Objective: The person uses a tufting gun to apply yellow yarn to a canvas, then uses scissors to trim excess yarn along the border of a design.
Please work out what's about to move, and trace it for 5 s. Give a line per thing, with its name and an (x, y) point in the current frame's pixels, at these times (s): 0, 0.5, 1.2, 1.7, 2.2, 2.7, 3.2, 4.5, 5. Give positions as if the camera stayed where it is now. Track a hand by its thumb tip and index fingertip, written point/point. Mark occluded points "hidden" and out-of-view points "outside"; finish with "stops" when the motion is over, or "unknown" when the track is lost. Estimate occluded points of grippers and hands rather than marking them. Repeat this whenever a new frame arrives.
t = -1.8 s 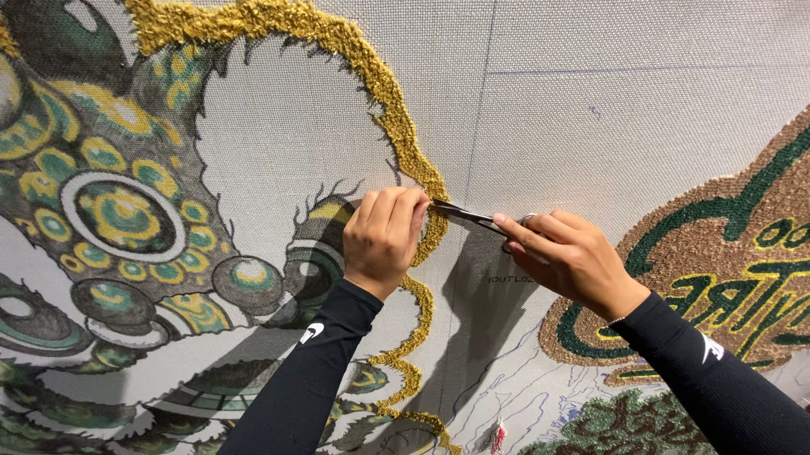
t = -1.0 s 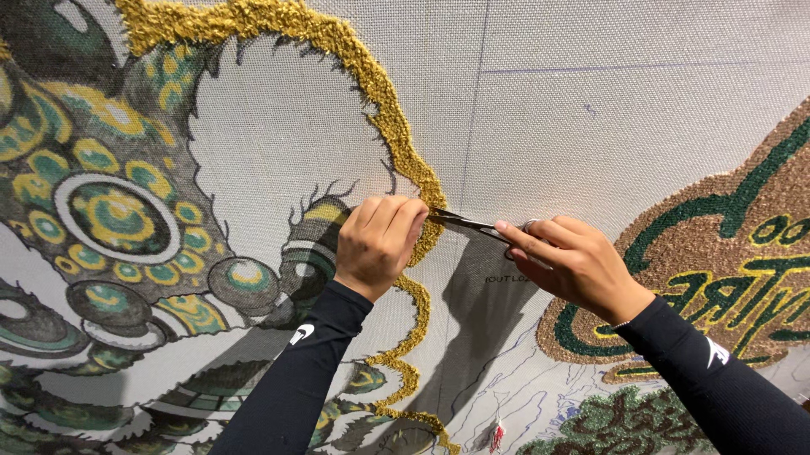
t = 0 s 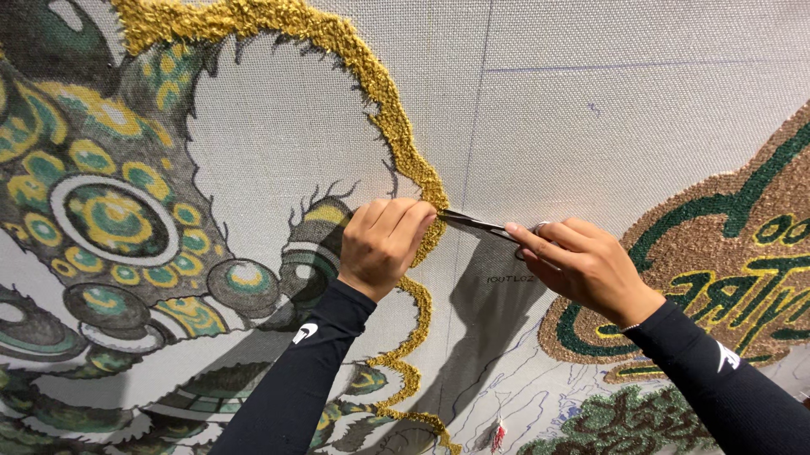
left hand: (432, 214)/(425, 209) (444, 218)/(438, 203) (429, 215)/(426, 194) (435, 206)/(429, 199) (428, 210)/(425, 196) (419, 211)/(418, 195) (422, 205)/(419, 196) (415, 205)/(411, 186) (421, 197)/(418, 187)
right hand: (523, 256)/(508, 225) (529, 254)/(516, 224) (527, 256)/(514, 225) (517, 250)/(502, 216) (516, 254)/(504, 217) (520, 254)/(509, 219) (513, 252)/(495, 219) (512, 253)/(500, 221) (509, 251)/(494, 216)

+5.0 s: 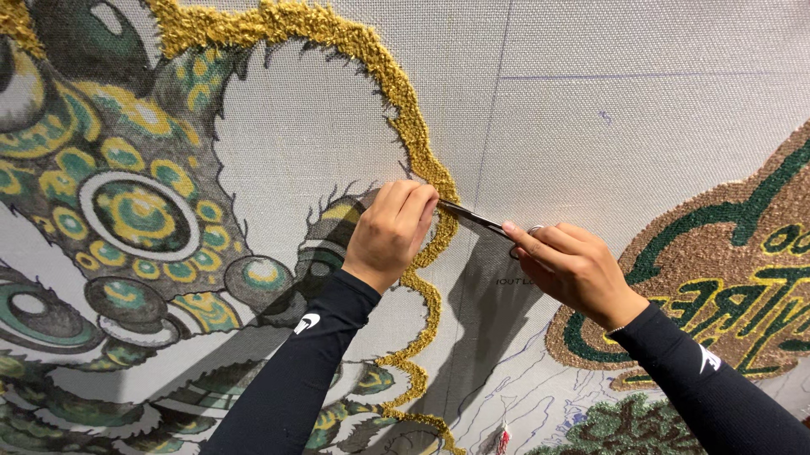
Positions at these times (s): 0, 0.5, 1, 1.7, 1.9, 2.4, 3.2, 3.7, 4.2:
metal scissors: (487, 224) (492, 233) (486, 226) (497, 237) (500, 235) stops
right hand: (519, 257)/(505, 222) (520, 263)/(508, 231) (521, 261)/(505, 227) (527, 269)/(515, 235) (529, 268)/(520, 233) (535, 262)/(522, 232) (533, 262)/(521, 231) (536, 260)/(518, 226) (536, 258)/(517, 226)

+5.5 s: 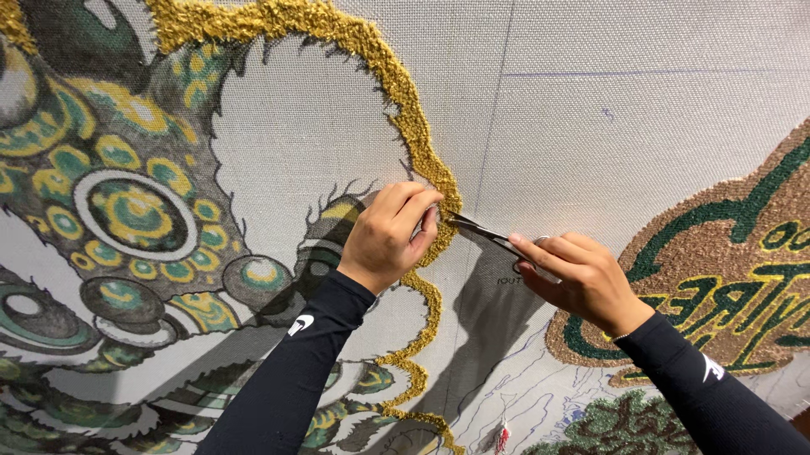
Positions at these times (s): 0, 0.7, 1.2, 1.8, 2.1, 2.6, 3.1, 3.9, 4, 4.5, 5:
metal scissors: (495, 238) (493, 233) (496, 235) (496, 234) (495, 230) (498, 232) (503, 237) (496, 244) (498, 246) (497, 253) (503, 258)
left hand: (431, 211)/(436, 195) (432, 213)/(436, 194) (435, 222)/(439, 199) (434, 221)/(437, 199) (434, 220)/(436, 200) (438, 215)/(437, 204) (441, 224)/(437, 208) (444, 230)/(441, 219) stops
right hand: (521, 268)/(510, 234) (525, 266)/(508, 232) (525, 265)/(512, 233) (526, 264)/(513, 232) (528, 263)/(511, 228) (525, 263)/(514, 229) (531, 268)/(521, 232) (530, 274)/(514, 241) (532, 276)/(516, 242) (522, 285)/(514, 250) (531, 287)/(524, 256)

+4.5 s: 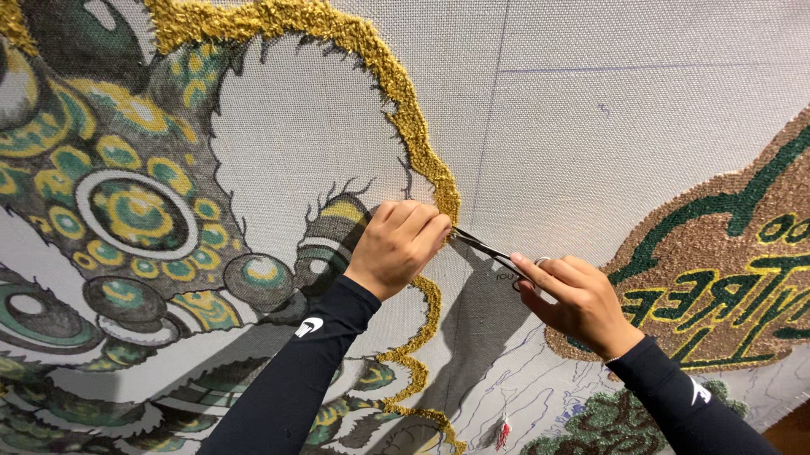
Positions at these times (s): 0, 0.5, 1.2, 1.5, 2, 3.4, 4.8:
metal scissors: (496, 255) (503, 260) (501, 250) (502, 249) (499, 248) (487, 254) (474, 260)
left hand: (447, 233)/(443, 220) (446, 231)/(443, 219) (453, 233)/(448, 221) (456, 236)/(446, 226) (450, 236)/(446, 229) (438, 234)/(434, 226) (425, 246)/(420, 237)
right hand: (522, 285)/(513, 251) (532, 287)/(523, 257) (531, 276)/(518, 246) (532, 274)/(520, 246) (530, 276)/(516, 246) (518, 283)/(503, 251) (506, 285)/(489, 256)

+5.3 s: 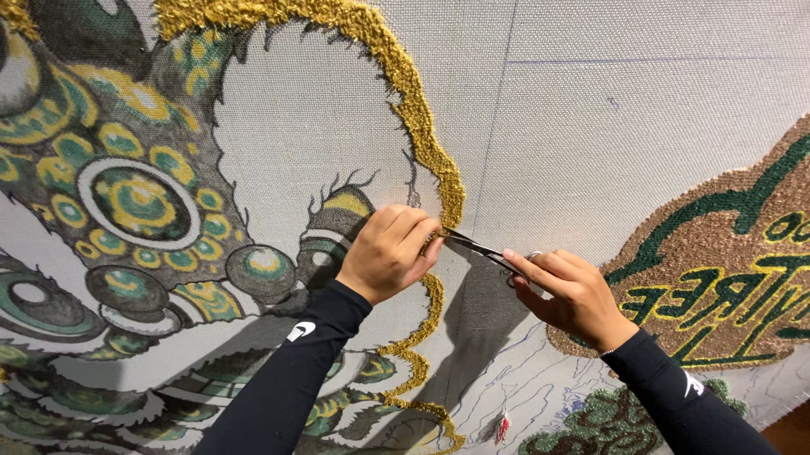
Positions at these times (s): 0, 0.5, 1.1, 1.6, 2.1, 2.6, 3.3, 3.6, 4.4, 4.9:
metal scissors: (490, 254) (490, 259) (480, 265) (518, 268) (489, 308) (485, 296) (466, 285) (465, 283) (470, 291) (465, 290)
left hand: (436, 241)/(432, 227) (430, 245)/(430, 229) (427, 240)/(429, 225) (446, 366)/(468, 337) (440, 340)/(427, 340) (438, 289)/(431, 289) (435, 291)/(429, 294) stops
right hand: (517, 283)/(504, 250) (518, 287)/(508, 254) (518, 289)/(499, 261) (541, 298)/(542, 266) (519, 328)/(510, 295) (524, 316)/(516, 293) (515, 308)/(499, 286) stops

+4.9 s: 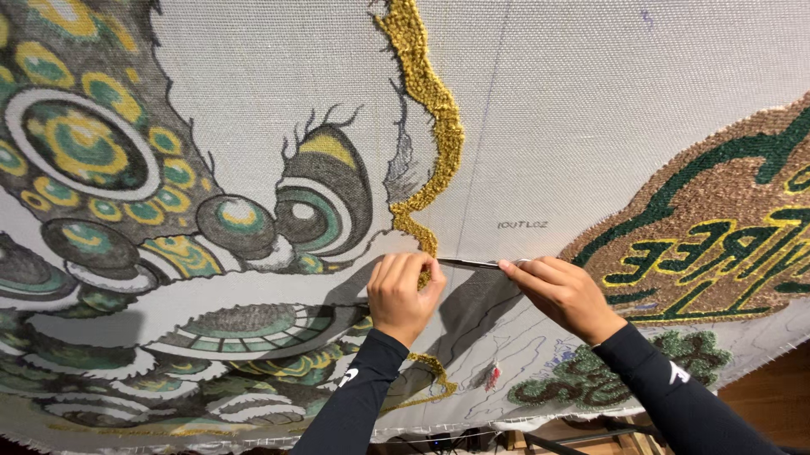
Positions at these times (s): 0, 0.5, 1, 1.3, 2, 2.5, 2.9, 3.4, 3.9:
metal scissors: (483, 265) (486, 276) (477, 313) (465, 386) outside outside outside outside outside
left hand: (432, 261)/(427, 262) (455, 268)/(452, 264) (456, 277)/(465, 267) (417, 279)/(424, 261) (504, 433)/(516, 429) outside outside outside outside
right hand: (518, 285)/(501, 258) (518, 285)/(507, 256) (517, 302)/(509, 271) (512, 336)/(509, 304) outside outside outside outside outside

